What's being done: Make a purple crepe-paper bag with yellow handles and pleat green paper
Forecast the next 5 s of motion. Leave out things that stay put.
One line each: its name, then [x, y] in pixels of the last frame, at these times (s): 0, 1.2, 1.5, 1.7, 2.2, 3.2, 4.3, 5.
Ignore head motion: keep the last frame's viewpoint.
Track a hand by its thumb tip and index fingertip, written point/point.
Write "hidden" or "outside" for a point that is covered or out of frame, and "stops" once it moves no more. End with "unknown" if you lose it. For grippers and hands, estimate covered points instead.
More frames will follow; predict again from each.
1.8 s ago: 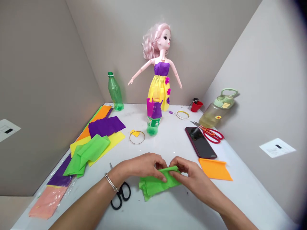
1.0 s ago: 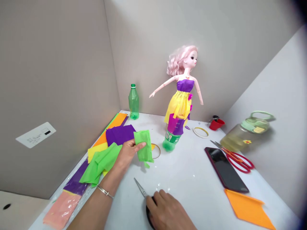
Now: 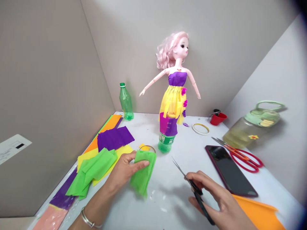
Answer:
green crepe-paper strip: [143, 172] [149, 198] [148, 199] [147, 199] [148, 201] [152, 205] [154, 208] [155, 205]
black-handled scissors: [194, 188] [189, 207] [189, 209] [189, 209] [187, 210] [188, 211] [186, 213] [188, 202]
left hand: [150, 162]/[147, 164] [165, 188]/[169, 182] [165, 189]/[168, 185] [164, 190]/[165, 188] [165, 187]/[159, 192] [169, 191]/[162, 197] [170, 194]/[164, 202] [170, 182]/[167, 190]
right hand: [193, 200]/[185, 185] [188, 227]/[181, 208] [184, 225]/[185, 219] [189, 218]/[182, 218] [185, 229]/[185, 224] [188, 216]/[181, 222] outside/[175, 217] [181, 221]/[174, 194]

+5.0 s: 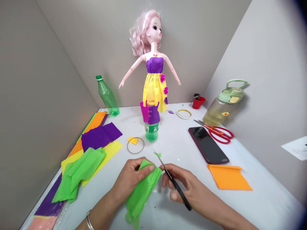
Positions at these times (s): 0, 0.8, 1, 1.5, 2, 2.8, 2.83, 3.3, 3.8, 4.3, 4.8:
green crepe-paper strip: [143, 190] [155, 190] [159, 185] [144, 158] [145, 160] [130, 154] [131, 155] [133, 156] [133, 159] [132, 158] [136, 159]
black-handled scissors: [171, 180] [170, 172] [173, 169] [173, 169] [175, 165] [156, 189] [156, 189] [158, 186] stops
left hand: [155, 166]/[154, 174] [159, 176]/[159, 165] [162, 196]/[163, 188] [151, 161]/[149, 165] [152, 161]/[152, 156] [137, 154]/[136, 148] [138, 155]/[137, 148] [143, 156]/[143, 161] [148, 159]/[146, 158] [147, 158]/[144, 159] [150, 161]/[147, 161]
right hand: [166, 197]/[160, 176] [158, 186]/[158, 170] [162, 180]/[162, 167] [162, 177]/[161, 159] [163, 172]/[165, 159] [144, 203]/[147, 188] [144, 202]/[147, 188] [147, 197]/[149, 183] [149, 195]/[151, 184] stops

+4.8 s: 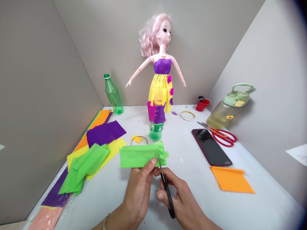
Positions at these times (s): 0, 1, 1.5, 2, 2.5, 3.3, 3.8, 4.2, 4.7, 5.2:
green crepe-paper strip: [142, 156] [142, 160] [144, 159] [147, 161] [147, 162] [149, 163] [139, 159] [128, 174] stops
black-handled scissors: [165, 182] [166, 183] [165, 184] [167, 183] [167, 181] [170, 180] [177, 175] [199, 216] outside [195, 154]
green paper trimmings: hidden hidden hidden hidden hidden hidden [167, 164] [167, 164] [174, 162] [174, 207]
left hand: [156, 159]/[153, 158] [155, 157]/[154, 154] [156, 158]/[153, 150] [159, 161]/[157, 151] [159, 161]/[159, 154] [161, 163]/[157, 152] [151, 168]/[150, 163] [129, 172]/[123, 151] [183, 184]/[178, 160] [169, 207]/[176, 202]
right hand: [154, 190]/[154, 180] [160, 189]/[158, 183] [156, 190]/[159, 188] [161, 188]/[162, 189] [160, 185]/[160, 186] [164, 182]/[158, 178] [178, 163]/[165, 177] [199, 207]/[182, 218] outside/[212, 225] [196, 162]/[196, 153]

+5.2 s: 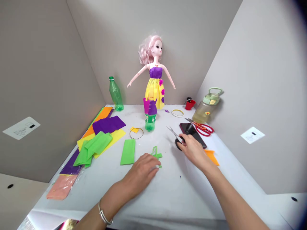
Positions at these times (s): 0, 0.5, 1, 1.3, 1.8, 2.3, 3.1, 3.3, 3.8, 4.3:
black-handled scissors: [178, 139] [171, 138] stops
green paper trimmings: [156, 155] [153, 158] [153, 158] [153, 158] hidden hidden [140, 158] [137, 160] [132, 161] [137, 153]
left hand: [156, 169]/[161, 166] [148, 152]/[149, 152] [138, 149]/[144, 150] [126, 135]/[131, 134] [120, 137]/[124, 137] [121, 139]/[125, 139] stops
right hand: [178, 143]/[179, 138] [174, 138]/[174, 136] [160, 152]/[154, 153] [147, 148]/[141, 150] [142, 157]/[138, 161] [144, 162]/[139, 167] [151, 164]/[148, 160] [155, 162]/[151, 166] [149, 164]/[144, 167] [154, 153]/[148, 156]

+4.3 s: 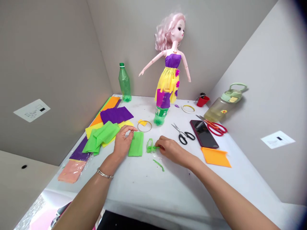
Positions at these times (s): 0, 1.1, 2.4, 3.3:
green paper trimmings: [152, 148] [155, 158] [163, 151] [164, 162]
right hand: [164, 148]/[157, 150] [153, 154]/[154, 155] [166, 151]/[158, 152] [163, 167]/[159, 171]

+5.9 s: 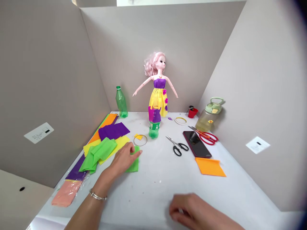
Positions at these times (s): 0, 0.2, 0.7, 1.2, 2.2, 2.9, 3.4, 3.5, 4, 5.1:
green crepe-paper strip: [134, 160] [135, 159] [144, 147] [152, 147] [158, 151] [153, 135] [154, 129] [153, 129] [153, 127] [150, 171]
left hand: [139, 152]/[133, 153] [138, 157]/[135, 157] [144, 139]/[142, 140] [141, 138]/[138, 138] [152, 142]/[148, 146] [130, 123]/[129, 122] [130, 123]/[130, 121] [130, 123]/[130, 121] [133, 124]/[130, 122] [146, 154]/[148, 143]

